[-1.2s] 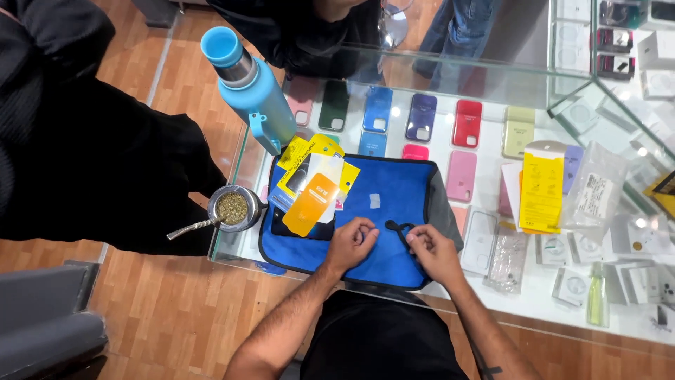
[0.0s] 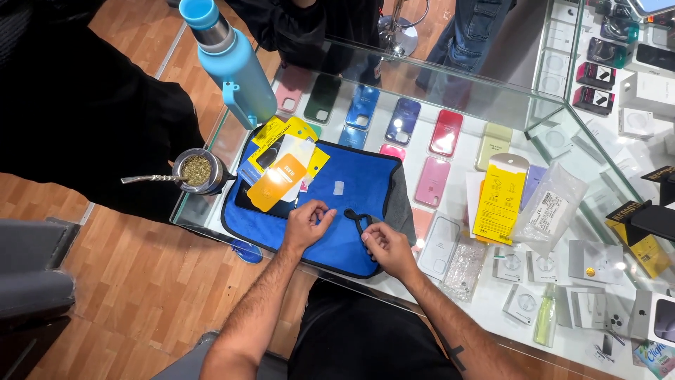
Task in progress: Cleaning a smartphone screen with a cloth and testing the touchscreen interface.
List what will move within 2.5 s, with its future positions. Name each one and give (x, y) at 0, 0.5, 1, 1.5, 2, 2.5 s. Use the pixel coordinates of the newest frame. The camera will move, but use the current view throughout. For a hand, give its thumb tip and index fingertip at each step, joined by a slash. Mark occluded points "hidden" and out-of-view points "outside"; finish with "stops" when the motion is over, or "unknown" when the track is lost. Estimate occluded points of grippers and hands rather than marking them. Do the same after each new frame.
blue and gray microfiber cloth: (322, 208) (322, 208) (321, 208) (321, 206) (332, 204) (358, 206)
right hand: (364, 235)/(364, 235) (365, 236)/(363, 236) (364, 234)/(363, 235) (363, 234)/(363, 234) (369, 244)/(371, 240) (420, 280)/(425, 279)

